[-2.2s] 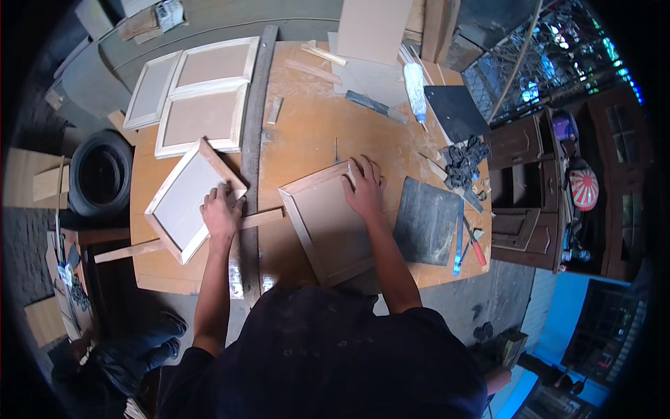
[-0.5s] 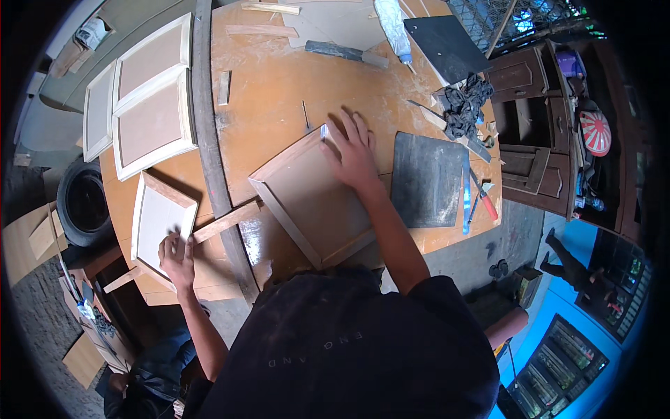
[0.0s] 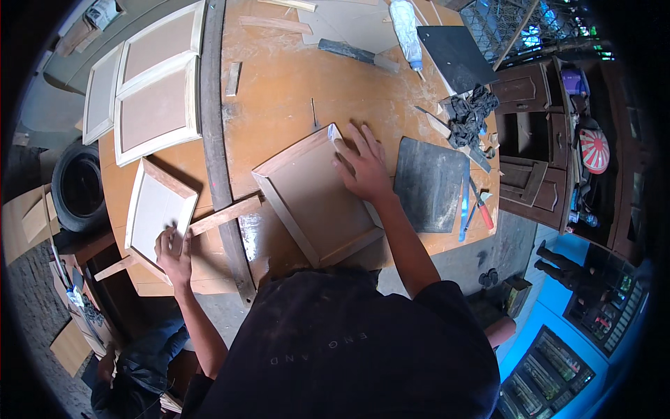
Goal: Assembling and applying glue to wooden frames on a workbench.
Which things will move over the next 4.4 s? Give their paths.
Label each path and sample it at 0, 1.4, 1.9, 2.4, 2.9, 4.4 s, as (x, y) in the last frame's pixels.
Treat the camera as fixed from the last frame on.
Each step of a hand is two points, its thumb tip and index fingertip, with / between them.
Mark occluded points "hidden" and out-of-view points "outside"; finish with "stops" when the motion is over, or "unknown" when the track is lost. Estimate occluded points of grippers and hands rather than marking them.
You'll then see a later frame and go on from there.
wooden frame with pale grey panel: (160, 220) (155, 236) (178, 254) (219, 283) (313, 243) (422, 168)
left hand: (186, 234)/(172, 229) (175, 258)/(166, 252) (203, 291)/(193, 285) (242, 317)/(229, 311) (321, 279)/(317, 262) (300, 159)/(301, 138)
right hand: (335, 162)/(337, 137) (327, 151)/(336, 125) (328, 148)/(336, 122) (334, 153)/(345, 126) (371, 213)/(381, 178) (445, 181)/(460, 171)

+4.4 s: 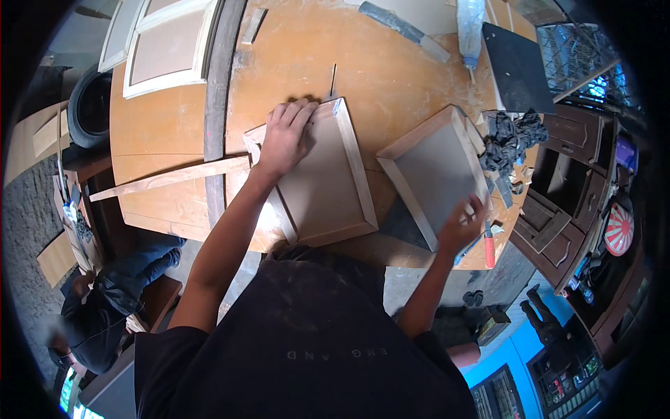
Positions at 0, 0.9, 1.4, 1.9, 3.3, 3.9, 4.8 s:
wooden frame with pale grey panel: (437, 176) (427, 165) stops
left hand: (307, 126)/(313, 104) (321, 126)/(316, 106) stops
right hand: (459, 198)/(478, 192) (345, 127)/(340, 97) (349, 133)/(338, 103) (347, 150)/(333, 128) (336, 128)/(347, 93) (338, 124)/(349, 92) (336, 139)/(345, 104)

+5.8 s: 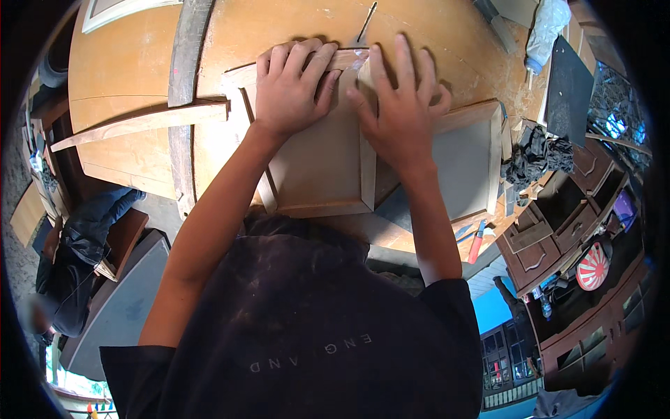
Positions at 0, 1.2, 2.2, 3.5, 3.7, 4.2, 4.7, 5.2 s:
left hand: (332, 72)/(332, 47) (333, 71)/(334, 45) (344, 51)/(333, 47) (230, 38)/(241, 29) (206, 97)/(214, 91) (256, 161)/(250, 151) (266, 159)/(265, 156) (253, 164)/(249, 149)
right hand: (352, 91)/(377, 50) (375, 83)/(383, 47) (369, 67)/(414, 28) (355, 89)/(373, 55) (345, 121)/(359, 91) (367, 174)/(388, 152) (374, 168)/(396, 150) (376, 164)/(398, 145)

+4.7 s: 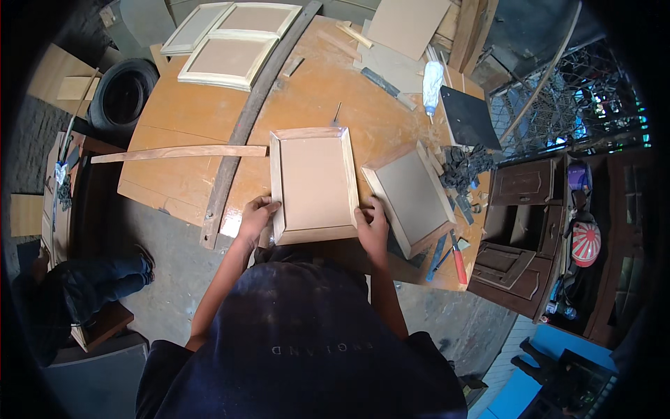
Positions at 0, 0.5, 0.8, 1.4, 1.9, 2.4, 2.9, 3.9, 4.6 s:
wooden frame with tan panel: (313, 185) (307, 183) (299, 186) (303, 190) (302, 191) (303, 190) (305, 191) (313, 126) (328, 131)
left hand: (280, 202)/(278, 203) (272, 200)/(269, 191) (264, 205)/(263, 199) (267, 209)/(265, 206) (266, 210)/(264, 203) (266, 210)/(265, 204) (272, 211)/(274, 202) (275, 124)/(278, 123) (289, 119)/(285, 112)
right hand: (355, 210)/(368, 197) (356, 205)/(368, 191) (339, 167)/(361, 144) (340, 156)/(356, 133) (340, 161)/(352, 139) (333, 167)/(342, 143) (332, 176)/(347, 152) (395, 209)/(403, 198) (423, 135)/(438, 128)

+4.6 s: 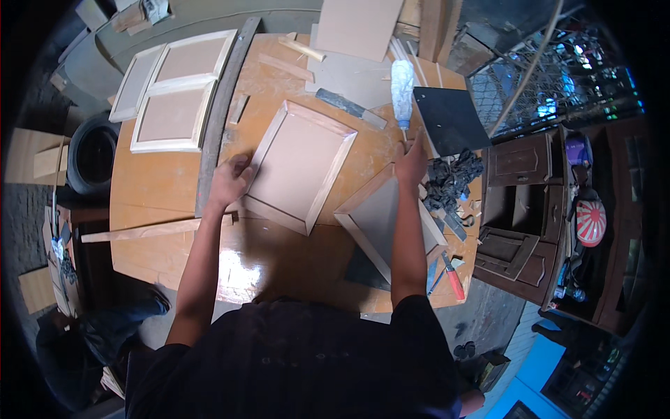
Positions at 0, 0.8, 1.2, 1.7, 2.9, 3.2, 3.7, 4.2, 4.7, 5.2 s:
thin glue applicator stick: (405, 140) (416, 149) (394, 175) (350, 211) (331, 227) stops
left hand: (252, 168)/(247, 158) (249, 257)/(250, 249) (210, 249)/(195, 238) (216, 233)/(195, 225) (219, 233)/(198, 226) stops
right hand: (404, 145)/(419, 133) (417, 159)/(428, 152) (395, 200)/(407, 184) (354, 233)/(367, 216) (336, 246)/(343, 240) (334, 249)/(341, 243) stops

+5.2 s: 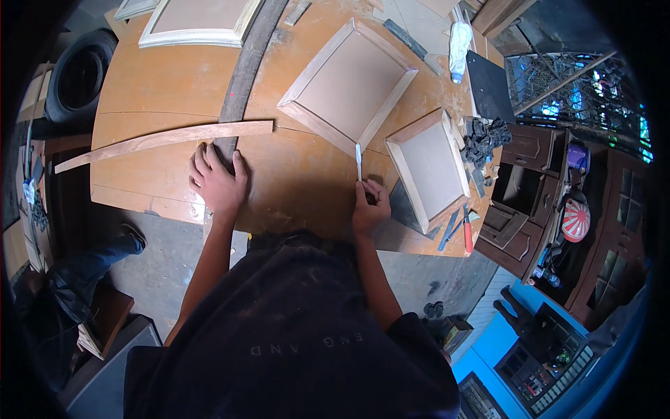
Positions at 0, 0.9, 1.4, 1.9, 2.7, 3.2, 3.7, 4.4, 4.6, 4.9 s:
thin glue applicator stick: (359, 162) (359, 164) (358, 162) (358, 162) (356, 154) (355, 153) (358, 153) (365, 151) (384, 146) (451, 128)
right hand: (359, 183)/(367, 181) (361, 184)/(367, 182) (359, 183)/(368, 181) (356, 183)/(370, 175) (360, 170)/(372, 156) (354, 168)/(366, 154) (357, 168)/(370, 154) (363, 168)/(378, 153) (381, 163)/(396, 150) (443, 143)/(460, 136)

